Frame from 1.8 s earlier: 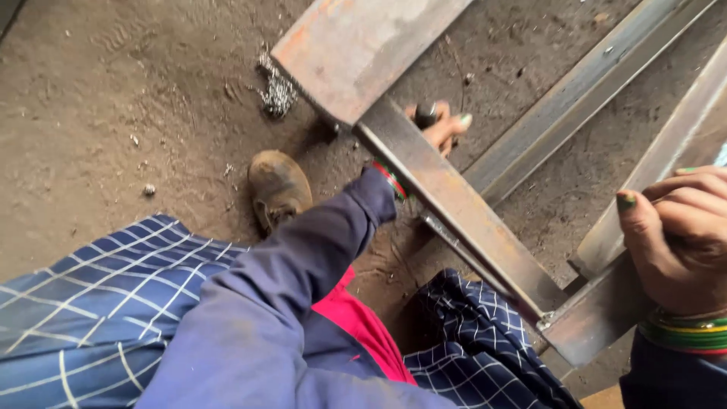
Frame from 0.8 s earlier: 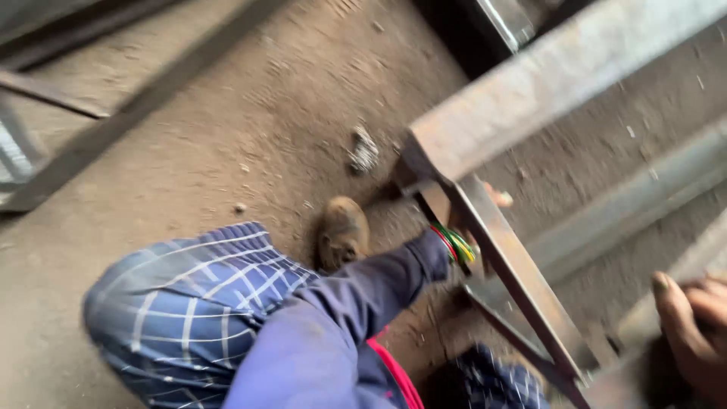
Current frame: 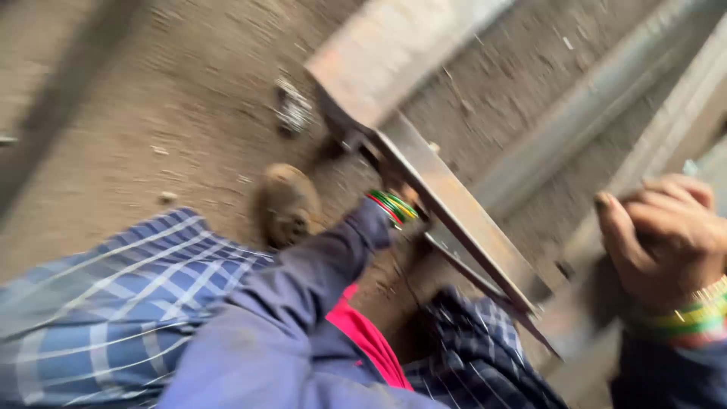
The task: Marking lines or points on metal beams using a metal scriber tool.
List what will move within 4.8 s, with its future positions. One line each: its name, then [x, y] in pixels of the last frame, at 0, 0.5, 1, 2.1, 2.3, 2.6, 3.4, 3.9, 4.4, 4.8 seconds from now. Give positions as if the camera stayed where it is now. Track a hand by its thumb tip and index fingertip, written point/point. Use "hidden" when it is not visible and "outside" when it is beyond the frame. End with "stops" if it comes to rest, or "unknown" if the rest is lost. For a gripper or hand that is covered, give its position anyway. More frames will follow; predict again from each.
steel chisel-like scriber tool: hidden hidden [469, 152] [464, 190] [466, 190] hidden hidden hidden [476, 222] [473, 214]
left hand: [410, 160]/[422, 160] [435, 149]/[441, 162] [487, 182]/[483, 182] [487, 213]/[473, 219] [493, 202]/[479, 208] [495, 194]/[488, 200] [480, 213]/[461, 221] [473, 190]/[449, 201] [462, 188]/[461, 205] [462, 193]/[445, 205]
right hand: [607, 198]/[620, 232] [606, 209]/[622, 227] [611, 209]/[626, 227] [604, 219]/[621, 242] [602, 218]/[616, 237] [609, 212]/[623, 225] [612, 223]/[633, 252] [616, 210]/[633, 240] [613, 213]/[630, 238] [608, 216]/[626, 242]

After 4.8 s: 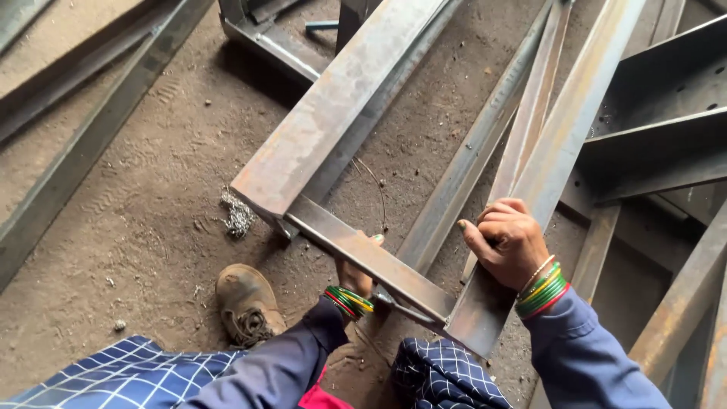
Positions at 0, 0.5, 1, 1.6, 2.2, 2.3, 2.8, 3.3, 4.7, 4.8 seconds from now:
steel chisel-like scriber tool: [394, 254] [386, 246] [379, 238] [339, 213] [405, 221] [422, 230] [430, 232] [365, 222] [350, 256] [349, 258]
left hand: [377, 239]/[368, 252] [383, 238]/[376, 251] [413, 252]/[396, 265] [368, 210]/[358, 226] [432, 238]/[416, 243] [443, 250]/[427, 253] [448, 251]/[436, 251] [389, 219]/[382, 234] [323, 211]/[341, 212] [319, 226]/[331, 235]
right hand: [463, 226]/[483, 241] [469, 226]/[484, 237] [466, 228]/[489, 244] [460, 221]/[479, 244] [460, 222]/[477, 245] [460, 223]/[476, 243] [464, 224]/[482, 244] [469, 225]/[486, 250] [488, 227]/[494, 244] [487, 225]/[495, 245]

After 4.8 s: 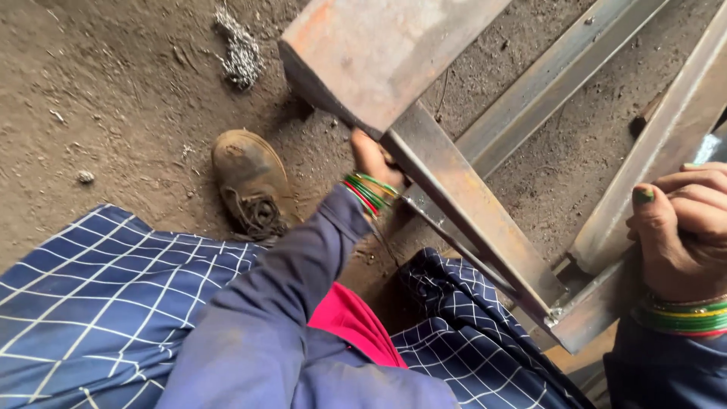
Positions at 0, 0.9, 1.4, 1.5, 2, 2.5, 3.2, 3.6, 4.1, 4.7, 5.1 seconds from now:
steel chisel-like scriber tool: [395, 166] [403, 172] [410, 177] [412, 181] [410, 165] [410, 167] [405, 172] [407, 171] [411, 171] [487, 112] [496, 98]
left hand: [362, 111]/[379, 129] [388, 138]/[395, 152] [386, 140]/[389, 154] [388, 135]/[390, 157] [396, 127]/[394, 140] [400, 133]/[397, 152] [373, 117]/[379, 133] [401, 108]/[426, 116] [396, 130]/[395, 149] [511, 120]/[490, 120] [521, 106]/[514, 100]
right hand: [644, 198]/[634, 225] [634, 187]/[628, 220] [631, 187]/[623, 220] [631, 187]/[623, 218] [640, 188]/[629, 216] [644, 194]/[631, 220] [643, 198]/[629, 222] [641, 192]/[630, 219] [642, 189]/[631, 219] [643, 188]/[638, 222] [638, 195]/[639, 231]

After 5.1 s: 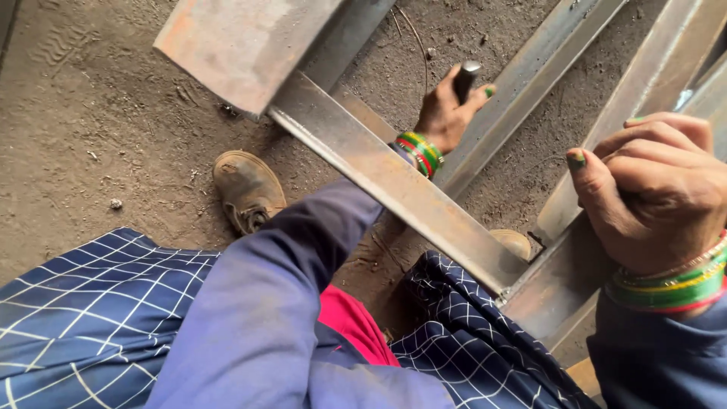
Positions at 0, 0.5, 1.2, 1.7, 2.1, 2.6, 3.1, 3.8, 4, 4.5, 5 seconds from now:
steel chisel-like scriber tool: [463, 84] [508, 87] [459, 91] [472, 87] [471, 87] [444, 88] [484, 83] [532, 78] [548, 60] [422, 173] [332, 195]
left hand: [489, 87]/[484, 83] [524, 89]/[513, 77] [483, 89]/[474, 80] [493, 85]/[480, 78] [497, 83]/[483, 75] [469, 79]/[457, 74] [445, 206]/[434, 203] [524, 107]/[539, 87] [535, 110]/[552, 80] [413, 198]/[425, 173] [362, 222]/[351, 212]
right hand: [577, 152]/[591, 191] [575, 152]/[591, 190] [572, 153]/[589, 187] [572, 153]/[586, 194] [573, 151]/[588, 189] [570, 150]/[588, 186] [564, 148]/[584, 188] [572, 149]/[588, 169] [568, 160]/[591, 184] [577, 144]/[604, 174] [589, 152]/[609, 177]

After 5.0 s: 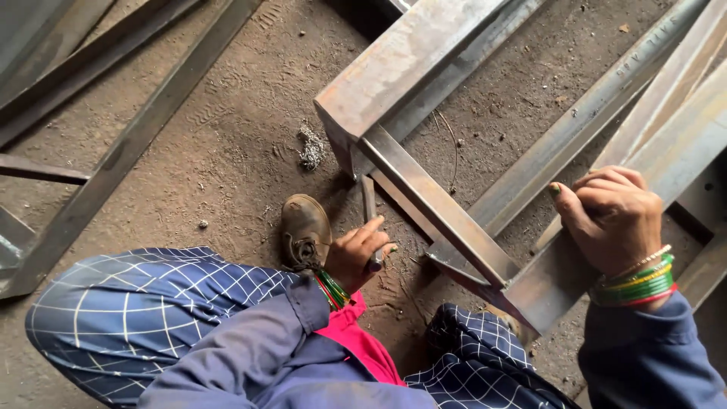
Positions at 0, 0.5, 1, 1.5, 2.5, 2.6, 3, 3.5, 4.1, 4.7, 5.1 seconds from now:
steel chisel-like scriber tool: [370, 223] [370, 207] [368, 219] [438, 113] [418, 145] [412, 157] [382, 212] [412, 276] [408, 236] [427, 261] [421, 246]
left hand: [391, 247]/[383, 239] [392, 226]/[382, 223] [383, 228]/[381, 223] [438, 144]/[437, 145] [421, 181]/[419, 168] [401, 201]/[405, 184] [397, 238]/[389, 235] [433, 319]/[416, 310] [405, 230]/[392, 229] [442, 272]/[448, 271] [436, 260]/[429, 256]
right hand: [556, 189]/[575, 211] [555, 191]/[574, 209] [551, 197]/[572, 213] [549, 199]/[568, 214] [549, 199]/[575, 217] [552, 200]/[578, 219] [565, 209]/[583, 219] [557, 206]/[585, 228] [553, 210]/[581, 226] [559, 223]/[573, 228] [560, 225]/[576, 232]

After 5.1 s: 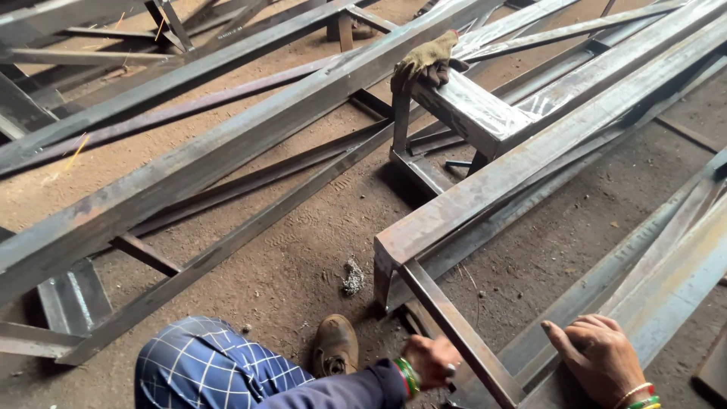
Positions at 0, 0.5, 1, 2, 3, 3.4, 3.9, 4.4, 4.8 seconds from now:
steel chisel-like scriber tool: [429, 343] [421, 340] [386, 316] [417, 338] [416, 348] [387, 327] [388, 327] [431, 365] [392, 314]
left hand: [443, 358]/[437, 355] [442, 356]/[432, 356] [400, 298]/[401, 310] [407, 310]/[405, 319] [393, 324]/[397, 333] [368, 312]/[374, 320] [377, 306]/[381, 315] [445, 405]/[439, 395] [407, 336]/[401, 335]
right hand: [545, 329]/[562, 340] [540, 327]/[558, 340] [541, 330]/[557, 340] [541, 329]/[559, 339] [539, 324]/[556, 334] [540, 325]/[559, 339] [535, 325]/[551, 335] [535, 306]/[562, 328] [538, 303]/[555, 317]

